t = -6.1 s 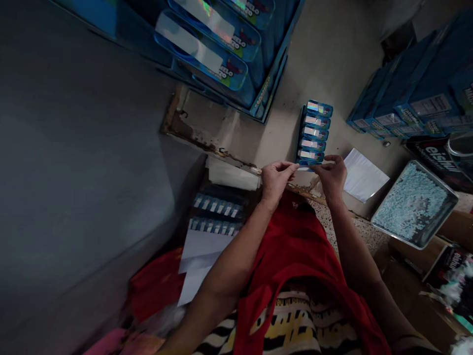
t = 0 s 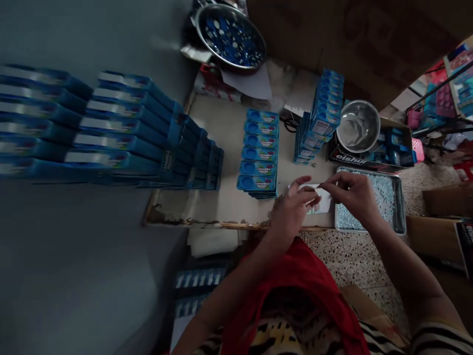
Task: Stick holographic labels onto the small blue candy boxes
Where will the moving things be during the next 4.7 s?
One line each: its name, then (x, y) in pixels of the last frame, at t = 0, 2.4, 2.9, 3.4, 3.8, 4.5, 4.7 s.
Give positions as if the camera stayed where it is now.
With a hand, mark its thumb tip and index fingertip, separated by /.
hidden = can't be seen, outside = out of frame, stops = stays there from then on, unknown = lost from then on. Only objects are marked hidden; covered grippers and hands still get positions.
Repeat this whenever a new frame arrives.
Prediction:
holographic label sheet: (316, 199) (316, 199) (316, 199) (316, 199) (316, 199) (307, 200) (306, 203)
holographic label strip: (313, 185) hidden (256, 116) stops
holographic label strip: hidden (238, 104) (245, 120) (253, 125) stops
left hand: (315, 191)/(308, 178) (242, 106)/(245, 122) (246, 116)/(235, 123) (254, 126)/(241, 133) unknown
right hand: (319, 185)/(325, 189) (225, 68)/(260, 88) (259, 120)/(272, 111) (264, 127)/(278, 119) (273, 133)/(281, 130) (303, 192)/(301, 186) (302, 197)/(299, 190)

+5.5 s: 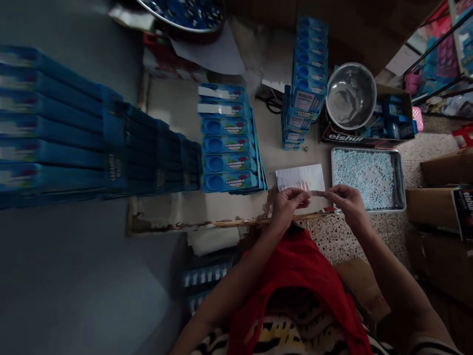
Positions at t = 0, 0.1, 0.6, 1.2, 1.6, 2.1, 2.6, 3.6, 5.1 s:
holographic label sheet: (300, 180) (300, 180) (300, 180) (300, 180) (300, 180) (300, 180) (300, 180) (299, 188) (293, 188)
holographic label strip: (318, 193) (316, 196) (210, 125) (227, 125) (222, 126) stops
holographic label strip: hidden (337, 212) (238, 155) (242, 151) (178, 137) (201, 141) (215, 145) (225, 144) (225, 144)
left hand: (312, 194)/(306, 196) (310, 198)/(304, 202) (198, 116)/(189, 122) (222, 129)/(212, 139) (174, 144)/(190, 154) (197, 135)/(189, 149) (217, 142)/(210, 153) (293, 174)/(293, 174) (237, 184)/(234, 188)
right hand: (323, 193)/(327, 198) (322, 194)/(327, 198) (229, 119)/(240, 130) (227, 112)/(254, 113) (158, 57)/(228, 91) (227, 136)/(247, 120) (228, 143)/(256, 126) (301, 175)/(297, 169) (269, 182)/(282, 190)

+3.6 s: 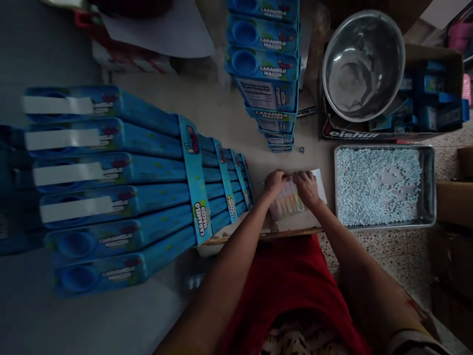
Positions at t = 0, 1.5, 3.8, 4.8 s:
holographic label sheet: (297, 195) (280, 210) stops
tray of six blue candy boxes: (103, 187) (103, 187) (103, 187) (173, 214)
holographic label strip: hidden outside (140, 221) (140, 221)
holographic label strip: hidden (222, 343) (175, 234) (189, 236)
left hand: (289, 179)/(289, 178) outside/(45, 349) (112, 251)/(152, 222) (179, 218)/(191, 202)
right hand: (297, 182)/(294, 173) (105, 352)/(182, 319) (122, 260)/(177, 181) (189, 225)/(194, 200)

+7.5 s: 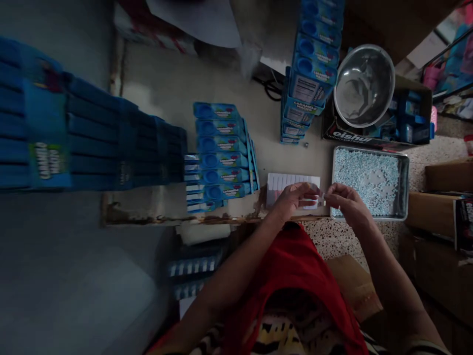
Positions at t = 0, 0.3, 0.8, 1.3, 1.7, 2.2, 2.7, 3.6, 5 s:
holographic label strip: (321, 195) (298, 184) (197, 104) (201, 108) (201, 108) (201, 108) (201, 108) hidden hidden
holographic label strip: hidden hidden (229, 126) (234, 120) (171, 116) (199, 126) (206, 130) stops
left hand: (310, 183)/(312, 187) (285, 180)/(282, 183) (181, 96)/(178, 102) (188, 104)/(187, 117) (147, 112)/(163, 134) (186, 124)/(179, 132) (169, 163)/(173, 173) (302, 179)/(302, 179) (305, 184)/(305, 184)
right hand: (321, 193)/(326, 196) (303, 181)/(311, 186) (215, 103)/(225, 112) (213, 89)/(236, 93) (120, 64)/(188, 84) (215, 119)/(226, 106) (229, 125)/(254, 124) (310, 191)/(306, 181) (305, 189)/(307, 194)

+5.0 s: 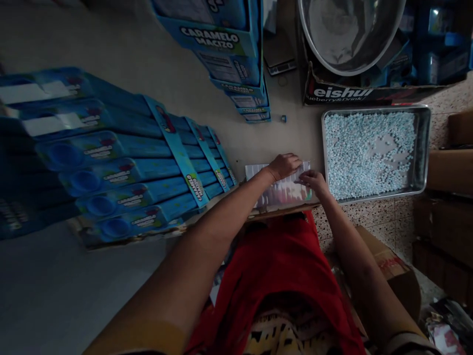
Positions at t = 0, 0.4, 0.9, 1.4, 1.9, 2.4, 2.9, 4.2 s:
left hand: (297, 168)/(298, 168) (297, 168)/(296, 170) (298, 168)/(296, 169) (298, 170)/(298, 169) (297, 168)/(296, 169) (297, 166)/(297, 167) (296, 168)/(296, 170) (283, 167)/(288, 172)

